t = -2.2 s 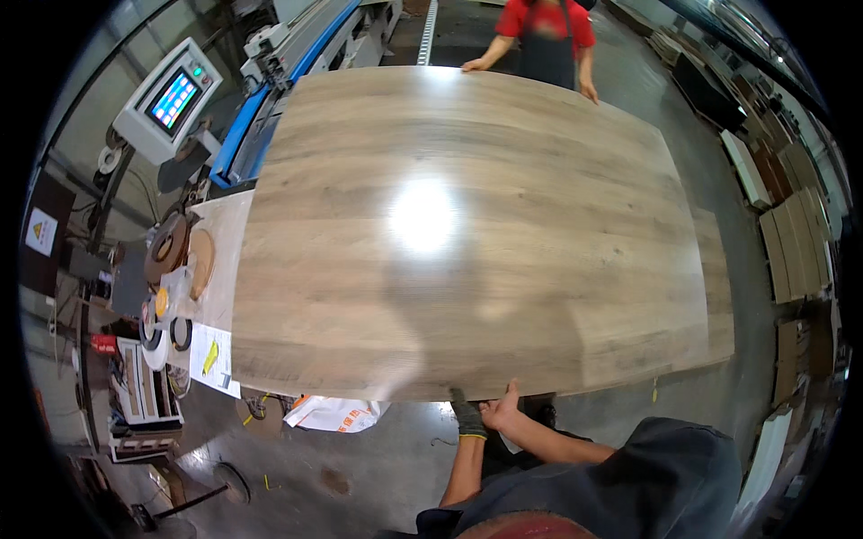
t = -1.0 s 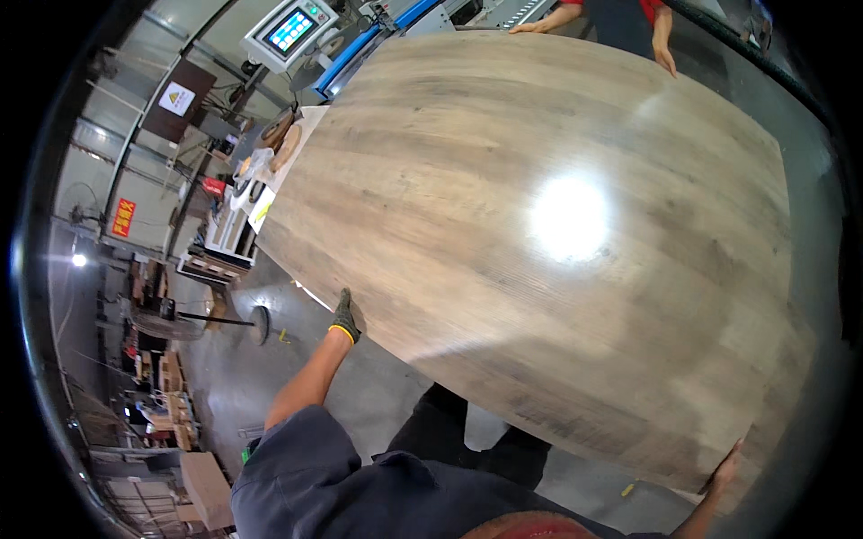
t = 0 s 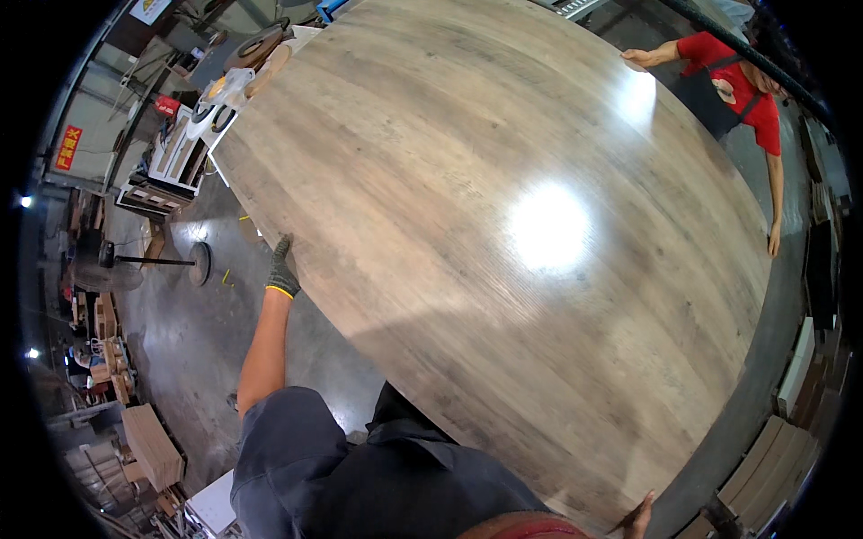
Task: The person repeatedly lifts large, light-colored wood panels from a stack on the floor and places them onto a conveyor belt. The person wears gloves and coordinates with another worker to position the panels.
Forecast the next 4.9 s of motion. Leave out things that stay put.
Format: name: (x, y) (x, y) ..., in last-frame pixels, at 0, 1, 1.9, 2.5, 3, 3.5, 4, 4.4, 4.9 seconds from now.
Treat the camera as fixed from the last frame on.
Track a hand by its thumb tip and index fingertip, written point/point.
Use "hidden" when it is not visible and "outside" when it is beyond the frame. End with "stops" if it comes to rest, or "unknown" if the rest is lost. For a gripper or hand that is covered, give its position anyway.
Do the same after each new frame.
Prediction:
large light wood-grain panel: (506, 229) (526, 197) (564, 157) (574, 131) (600, 101) (633, 75) (618, 78) hidden hidden
large light wood-grain panel: (682, 424) (682, 424) (682, 424) (682, 424) (682, 424) (682, 424) (682, 424) (682, 424) (565, 365)
left hand: (287, 237)/(300, 233) (286, 224)/(297, 229) (361, 184)/(361, 172) (443, 142)/(452, 144) (488, 105)/(486, 121) (543, 98)/(526, 98) (561, 110)/(553, 100) (490, 322)/(486, 315) (478, 361)/(467, 349)
right hand: (654, 492)/(640, 484) (676, 476)/(663, 486) (711, 406)/(702, 411) (729, 355)/(717, 362) (731, 331)/(726, 342) (612, 429)/(610, 434) (532, 456)/(524, 461) (544, 418)/(534, 422) (557, 430)/(550, 423)

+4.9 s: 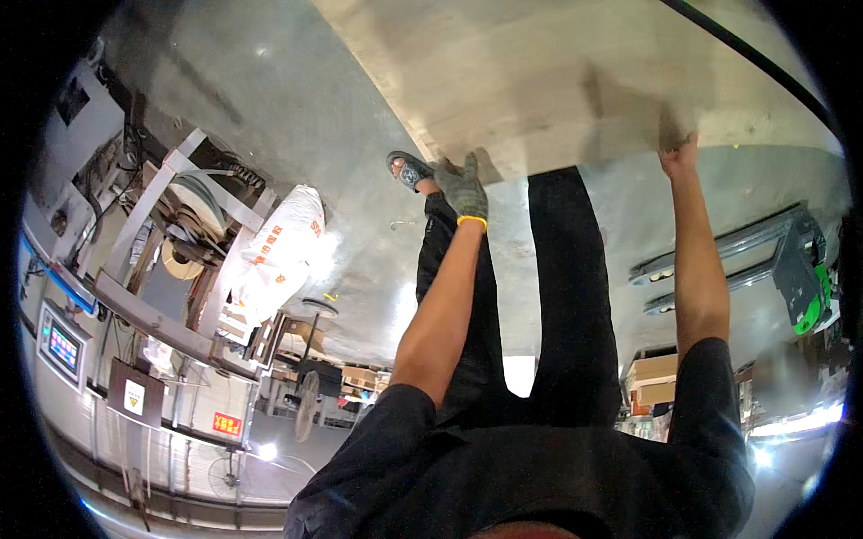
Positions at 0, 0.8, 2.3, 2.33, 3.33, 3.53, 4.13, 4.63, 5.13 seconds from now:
large light wood-grain panel: (553, 54) outside hidden hidden (79, 406) (50, 344) (84, 340) (116, 369) (112, 355)
left hand: (469, 156)/(444, 157) (400, 224)/(373, 209) (224, 379)/(210, 369) (225, 376)/(211, 367) (258, 364)/(256, 338) (259, 371)/(261, 343) (249, 364)/(262, 333) (246, 379)/(250, 354) (261, 357)/(269, 347)
right hand: (695, 130)/(675, 119) (732, 184)/(706, 165) (698, 210)/(645, 179) (681, 224)/(626, 191) (370, 325)/(391, 313) unknown

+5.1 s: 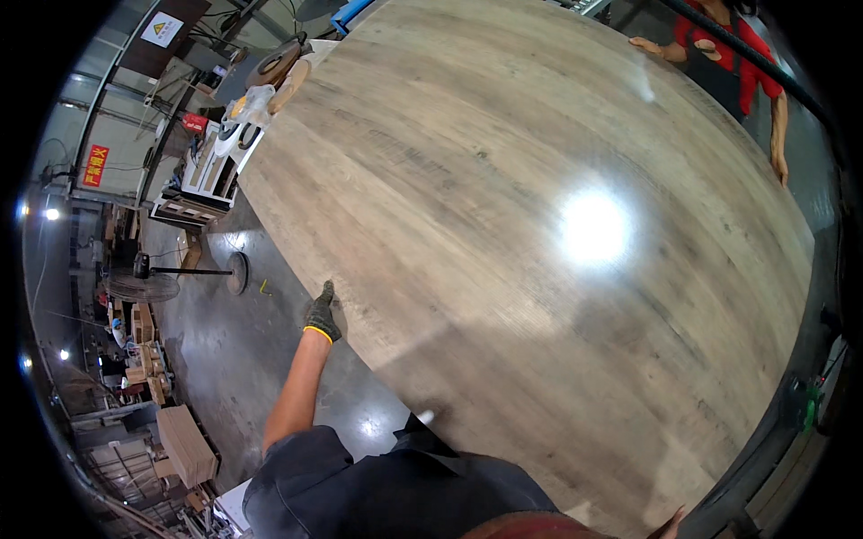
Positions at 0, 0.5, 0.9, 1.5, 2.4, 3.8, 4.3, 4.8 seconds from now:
large light wood-grain panel: (539, 236) (549, 219) (555, 205) (589, 180) (626, 129) hidden hidden hidden
large light wood-grain panel: (703, 483) (703, 483) (703, 483) (703, 483) (703, 483) (703, 483) (588, 382) (662, 364)
left hand: (330, 283)/(342, 289) (335, 277)/(340, 290) (353, 249)/(366, 256) (410, 216)/(406, 206) (532, 142)/(543, 147) (521, 327)/(519, 316) (513, 373)/(509, 373) (508, 370)/(499, 376)
right hand: (684, 515)/(666, 524) (690, 503)/(674, 513) (709, 480)/(698, 484) (746, 410)/(732, 410) (765, 349)/(756, 356) (579, 423)/(571, 424) (595, 448)/(586, 441) (589, 453)/(580, 444)

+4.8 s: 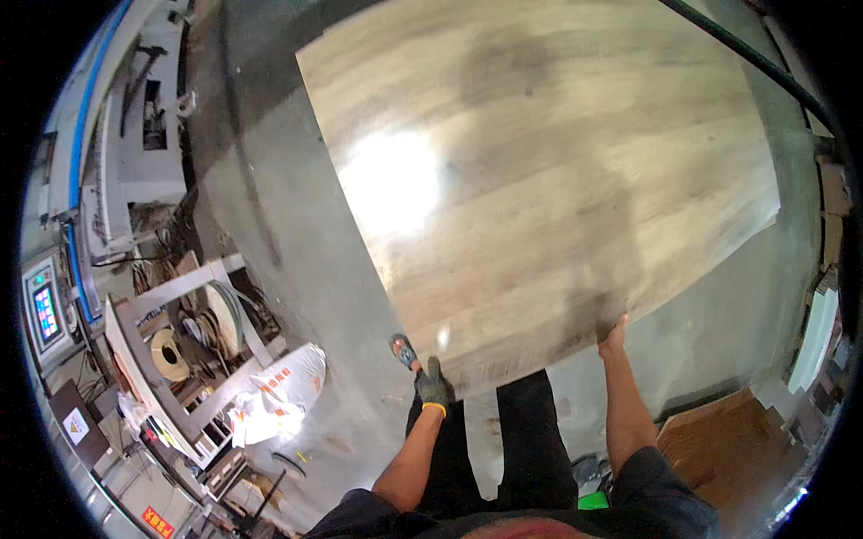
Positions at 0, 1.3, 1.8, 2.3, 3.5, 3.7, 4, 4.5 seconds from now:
large light wood-grain panel: (526, 168) (151, 204) (110, 380) (147, 355) (106, 423) (115, 409) (129, 390) (112, 395)
left hand: (433, 360)/(438, 369) (277, 474)/(253, 461) (165, 464)/(163, 453) (255, 451)/(256, 444) (282, 470)/(302, 446) (270, 478)/(287, 455) (265, 485)/(285, 462) (228, 463)/(237, 447)
right hand: (626, 313)/(610, 309) (657, 292)/(628, 280) (508, 334)/(485, 334) (363, 446)/(342, 422) (395, 507)/(400, 498) (670, 414)/(725, 368) (761, 335)/(745, 301) (805, 320)/(786, 291)

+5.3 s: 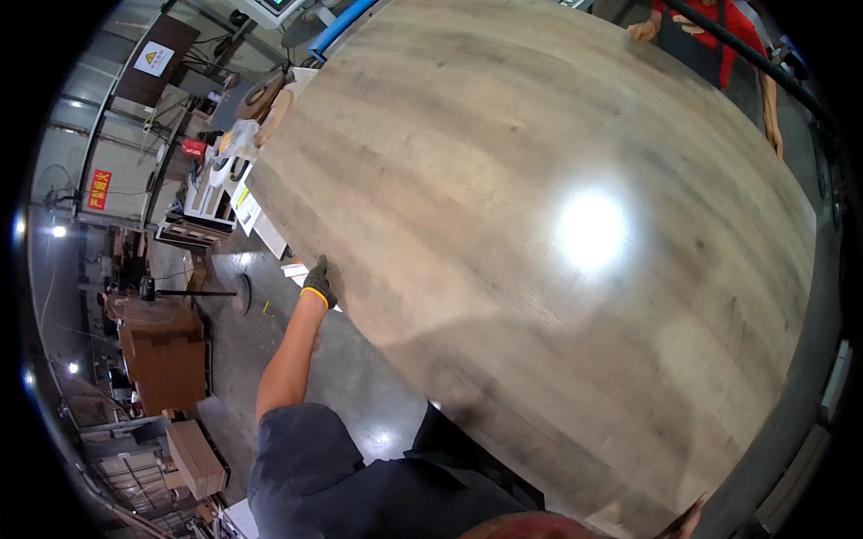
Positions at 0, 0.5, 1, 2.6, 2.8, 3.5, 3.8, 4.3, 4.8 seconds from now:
large light wood-grain panel: (553, 229) (571, 177) (589, 143) (762, 133) stops
large light wood-grain panel: (726, 454) (726, 454) (726, 454) (726, 454) (726, 454) (726, 454) (592, 387) (625, 364) (640, 369)
left hand: (325, 256)/(339, 260) (366, 205)/(382, 206) (436, 199)/(451, 192) (532, 133)/(532, 145) (511, 256)/(514, 251) (512, 386)/(494, 371) (513, 398)/(496, 384) (506, 386)/(501, 385) (444, 388)/(448, 370)
right hand: (705, 494)/(696, 493) (745, 443)/(738, 448) (766, 394)/(760, 395) (556, 480)/(554, 482) (564, 448)/(561, 448) (582, 457)/(568, 459) (587, 460)/(579, 454) (570, 463)/(564, 455) (586, 496)/(574, 484)

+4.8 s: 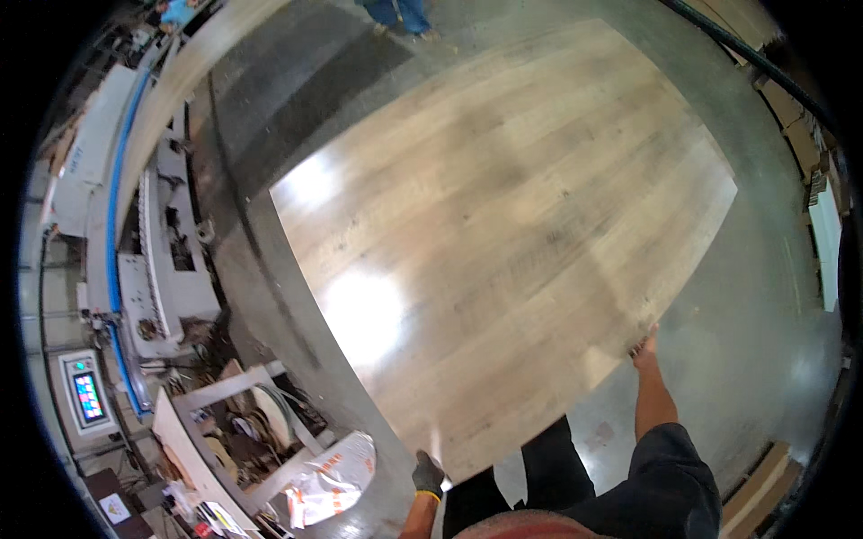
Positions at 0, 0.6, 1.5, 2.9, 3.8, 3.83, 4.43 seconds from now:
large light wood-grain panel: (499, 229) (535, 201) (424, 202) (240, 404) (274, 348) (273, 354) (272, 399)
left hand: (435, 467)/(417, 454) (398, 472)/(378, 471) (369, 494)/(353, 483) (366, 508)/(374, 490) (321, 527)/(335, 511) (319, 528)/(333, 511) outside/(320, 528)
right hand: (658, 324)/(640, 333) (648, 311)/(636, 316) (644, 308)/(627, 311) (393, 493)/(384, 489) (682, 145)/(683, 157) (681, 148)/(680, 160) (733, 244)/(711, 241)

